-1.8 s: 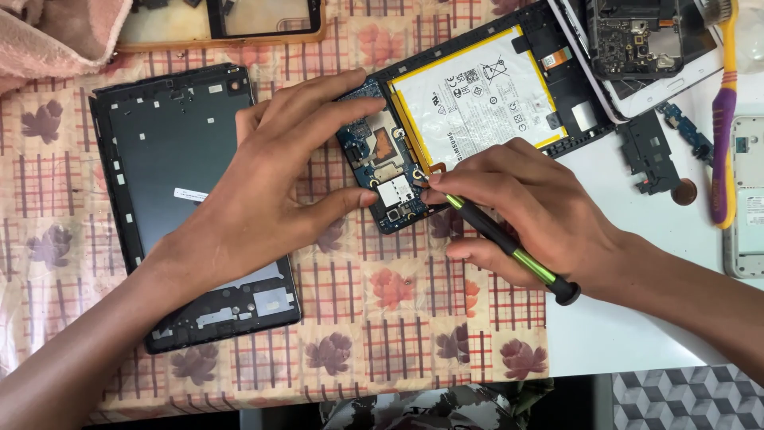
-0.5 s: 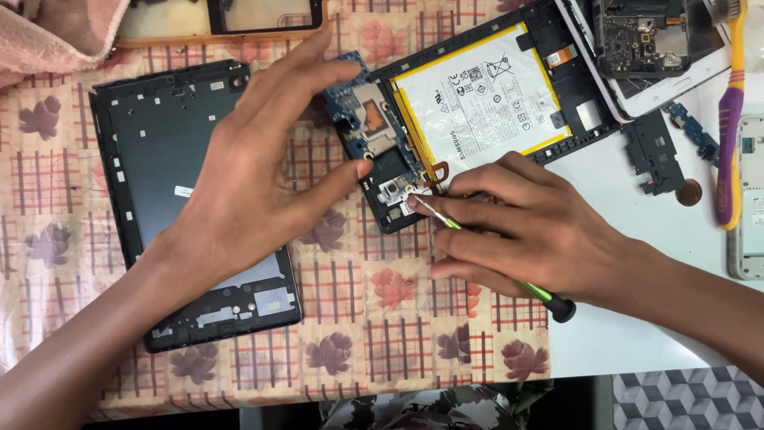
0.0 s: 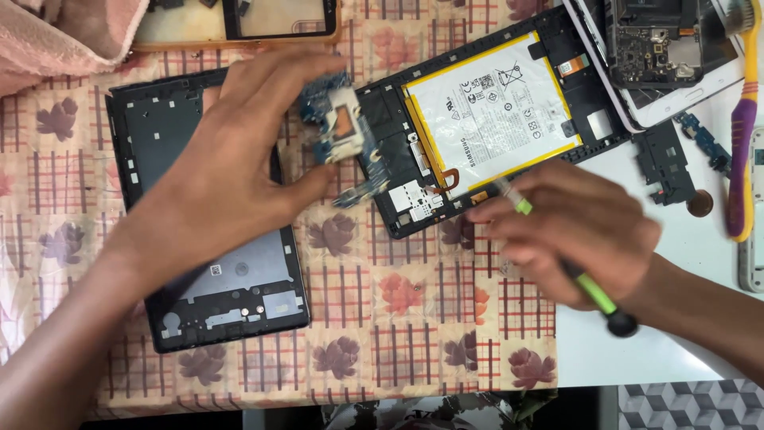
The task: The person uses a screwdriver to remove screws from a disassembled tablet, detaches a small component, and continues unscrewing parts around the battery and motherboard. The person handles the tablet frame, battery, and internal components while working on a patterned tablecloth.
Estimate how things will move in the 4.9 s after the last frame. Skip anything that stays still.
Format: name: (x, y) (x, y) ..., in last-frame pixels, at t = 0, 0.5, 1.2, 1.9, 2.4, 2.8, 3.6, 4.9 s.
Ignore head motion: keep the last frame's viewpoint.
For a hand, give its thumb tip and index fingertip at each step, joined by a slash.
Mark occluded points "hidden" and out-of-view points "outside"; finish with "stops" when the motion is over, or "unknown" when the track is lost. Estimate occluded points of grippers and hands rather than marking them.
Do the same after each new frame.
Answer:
green and black screwdriver: (561, 257) (372, 182) (688, 134) (694, 130) (653, 130) (654, 137) (696, 137) (708, 152)
tablet frame with battery: (489, 118) (268, 58) (588, 40) (576, 80) (556, 106) (556, 106) (574, 102) (581, 108)
blue motherboard: (344, 131) (369, 99) (369, 99) (369, 99) (369, 99) (369, 99) (468, 159) (486, 150)
small silver and black shield plate: (413, 199) (413, 199) (413, 199) (489, 170) (523, 296) stops
left hand: (337, 171)/(345, 49) (169, 235)/(161, 91) (467, 212)/(472, 121) (505, 200)/(500, 140) (502, 285)/(527, 263) (470, 229)/(485, 61) (506, 222)/(495, 118) (505, 197)/(515, 123)
right hand: (500, 259)/(496, 239) (306, 172)/(330, 188) (615, 131)/(605, 153) (708, 93)/(653, 124) (684, 89)/(624, 131) (678, 96)/(622, 139) (719, 91)/(652, 137) (727, 107)/(653, 155)

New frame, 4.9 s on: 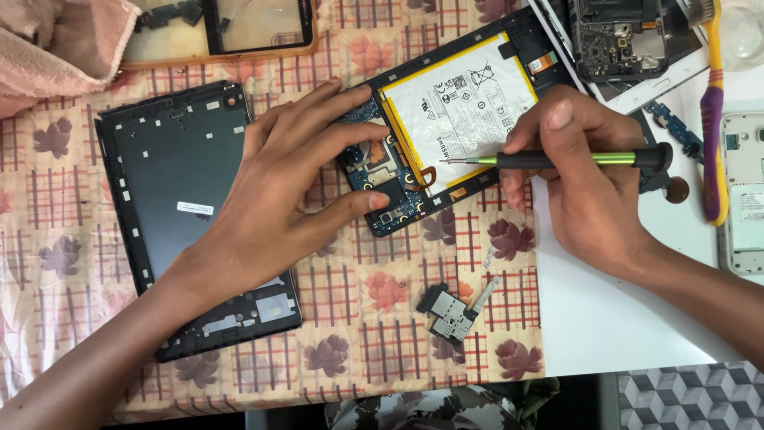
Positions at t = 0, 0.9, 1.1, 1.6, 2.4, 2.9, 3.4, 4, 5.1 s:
green and black screwdriver: (559, 160) (545, 246) (487, 292) (492, 277) (503, 183) (499, 180) (498, 180) (481, 197) (476, 221)
tablet frame with battery: (461, 116) (454, 115) (450, 115) (445, 114) (434, 109) (434, 109) (434, 109) (436, 106) (437, 103)
blue motherboard: (380, 161) (369, 153) (365, 154) (361, 147) (344, 133) stops
small silver and black shield plate: (450, 314) (450, 314) (445, 314) (428, 294) (354, 160) (360, 179) (376, 199) (389, 191) (398, 191)
left hand: (381, 211)/(380, 136) (346, 226)/(370, 220) (344, 224)/(367, 221) (350, 198)/(362, 169) (319, 181)/(332, 121) (331, 198)/(337, 157) (344, 222)/(350, 178) (354, 210)/(363, 185) (336, 215)/(370, 204)
right hand: (560, 114)/(520, 163) (502, 326)/(468, 279) (483, 314)/(441, 293) (491, 282)/(455, 271) (452, 193)/(457, 178) (449, 188)/(454, 173) (448, 191)/(450, 177) (438, 207)/(435, 193) (442, 212)/(435, 202)

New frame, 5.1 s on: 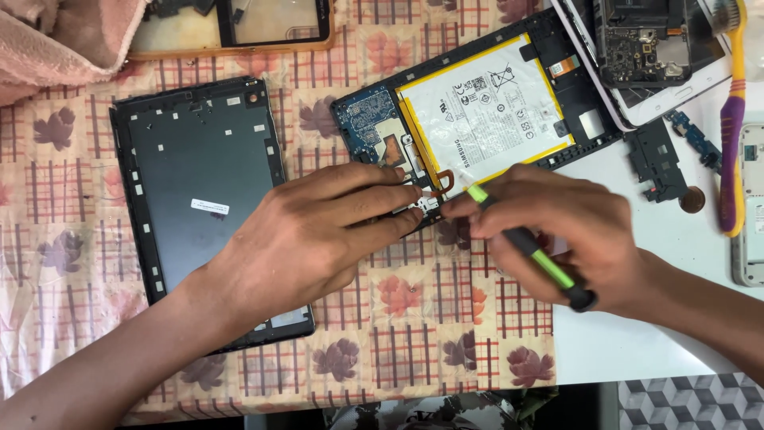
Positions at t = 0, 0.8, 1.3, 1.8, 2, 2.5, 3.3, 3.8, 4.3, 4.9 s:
green and black screwdriver: (523, 241) (558, 157) (595, 116) (589, 130) (580, 121) (612, 95) (633, 174) (634, 162) (641, 125) (635, 134)
tablet frame with battery: (482, 116) (480, 118) (476, 123) (463, 136) (431, 140) (440, 145) (462, 118) (461, 115) stops
small silver and black shield plate: (425, 202) (508, 224) stops
left hand: (368, 229)/(406, 219) (350, 193)/(395, 163) (355, 168)/(354, 92) (364, 189)/(361, 154) (373, 210)/(381, 200) (409, 301)/(411, 270) (406, 278)/(439, 211) (410, 266)/(435, 208) stops
right hand: (483, 230)/(480, 221) (515, 188)/(532, 132) (584, 146)/(607, 158) (571, 148)/(576, 130) (560, 130)/(551, 137) (587, 117)/(611, 14) (619, 205)/(606, 185) (614, 188)/(606, 170) (623, 144)/(609, 136) (610, 157)/(599, 148)

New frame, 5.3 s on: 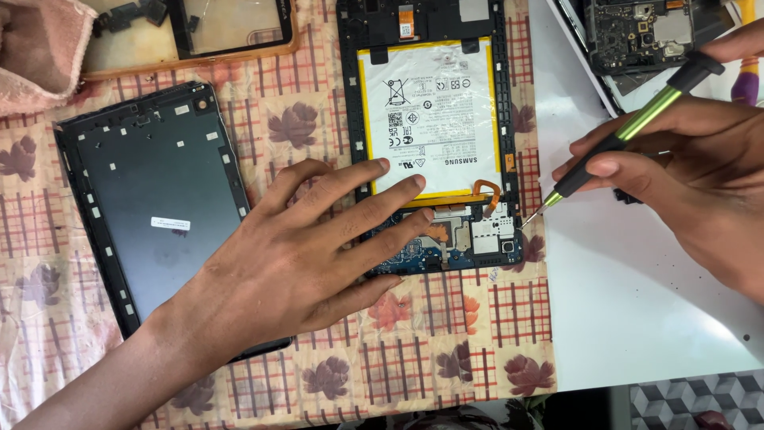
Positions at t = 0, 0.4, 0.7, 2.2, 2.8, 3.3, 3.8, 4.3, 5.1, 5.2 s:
green and black screwdriver: (622, 137) (615, 138) (616, 137) (654, 152) (649, 151) (570, 225) (615, 221) (592, 269) (603, 264) (599, 263)
tablet frame with battery: (430, 128) (429, 127) (432, 126) (439, 116) (437, 115) (428, 123) (427, 118) (431, 115) stops
left hand: (394, 288)/(413, 226) (396, 290)/(420, 226) (448, 357)/(479, 277) (503, 336)/(501, 223) (502, 323)/(502, 226) (465, 275)/(496, 248) (469, 262)/(492, 244) (475, 265)/(494, 251) (479, 267)/(499, 248) (475, 265)/(504, 238)
right hand: (598, 161)/(588, 154) (596, 162)/(588, 154) (592, 160)/(587, 155) (616, 179)/(615, 155) (610, 180)/(609, 153) (609, 272)/(566, 253) (595, 237)/(597, 188) (632, 301)/(582, 274) (640, 270)/(572, 260) (646, 253)/(573, 227)

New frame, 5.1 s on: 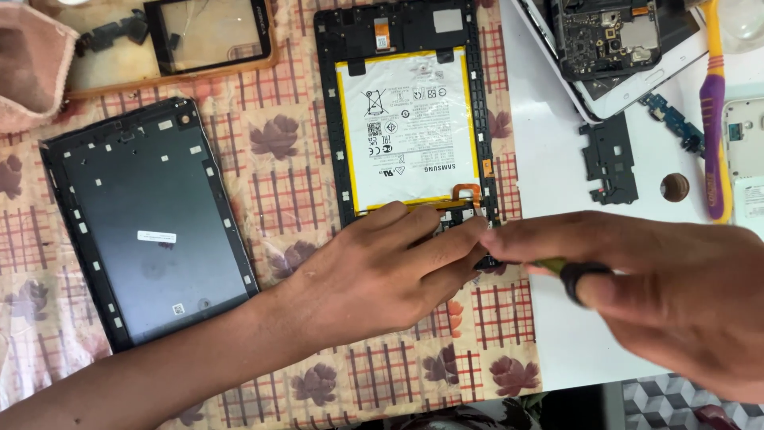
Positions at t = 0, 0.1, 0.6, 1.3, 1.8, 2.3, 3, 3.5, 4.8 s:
green and black screwdriver: (556, 266) (552, 265) (573, 233) (551, 260) (567, 239) (575, 249) (580, 248) (568, 256) (645, 253)
tablet frame with battery: (407, 135) (406, 135) (406, 136) (404, 136) (405, 135) (404, 135) (405, 132) (407, 132) (386, 138)
left hand: (454, 270)/(470, 254) (450, 269)/(474, 245) (451, 269)/(476, 247) (453, 273)/(466, 252) (455, 269)/(473, 244) (451, 271)/(474, 246) (449, 270)/(467, 246) (449, 268)/(471, 246) (437, 249)/(449, 259)
right hand: (584, 271)/(532, 263) (588, 257)/(532, 234) (562, 274)/(536, 243) (576, 262)/(548, 227) (580, 268)/(563, 203) (567, 276)/(552, 235) (609, 247)/(553, 225) (607, 269)/(546, 259) (593, 264)/(567, 236)

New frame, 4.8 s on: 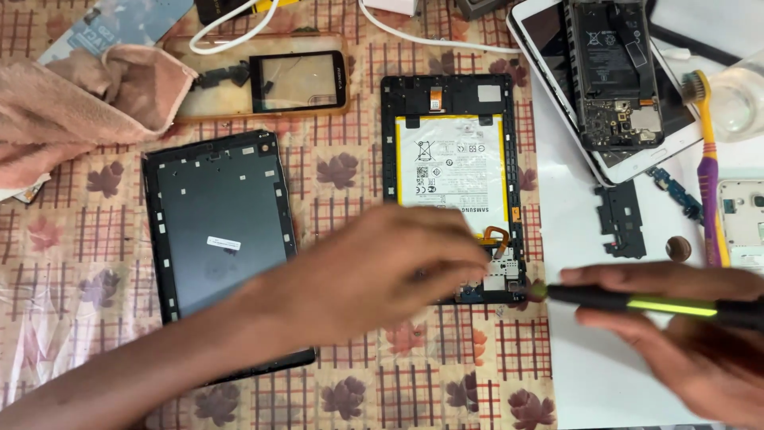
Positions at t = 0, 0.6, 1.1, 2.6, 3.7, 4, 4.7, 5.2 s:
green and black screwdriver: (651, 305) (501, 348) (500, 351) (497, 327) (543, 285) (538, 309) (506, 336) (500, 327)
left hand: (489, 275)/(493, 286) (401, 327)/(378, 300) (407, 331)/(380, 303) (375, 302)/(380, 297) (374, 305)/(377, 295) (375, 305)/(380, 295) (373, 302)/(378, 297) (376, 306)/(384, 294)
right hand: (606, 309)/(581, 285) (496, 366)/(570, 322) (498, 365)/(578, 333) (504, 339)/(572, 302) (543, 307)/(624, 262) (526, 333)/(617, 296) (484, 353)/(521, 330) (504, 374)/(524, 334)

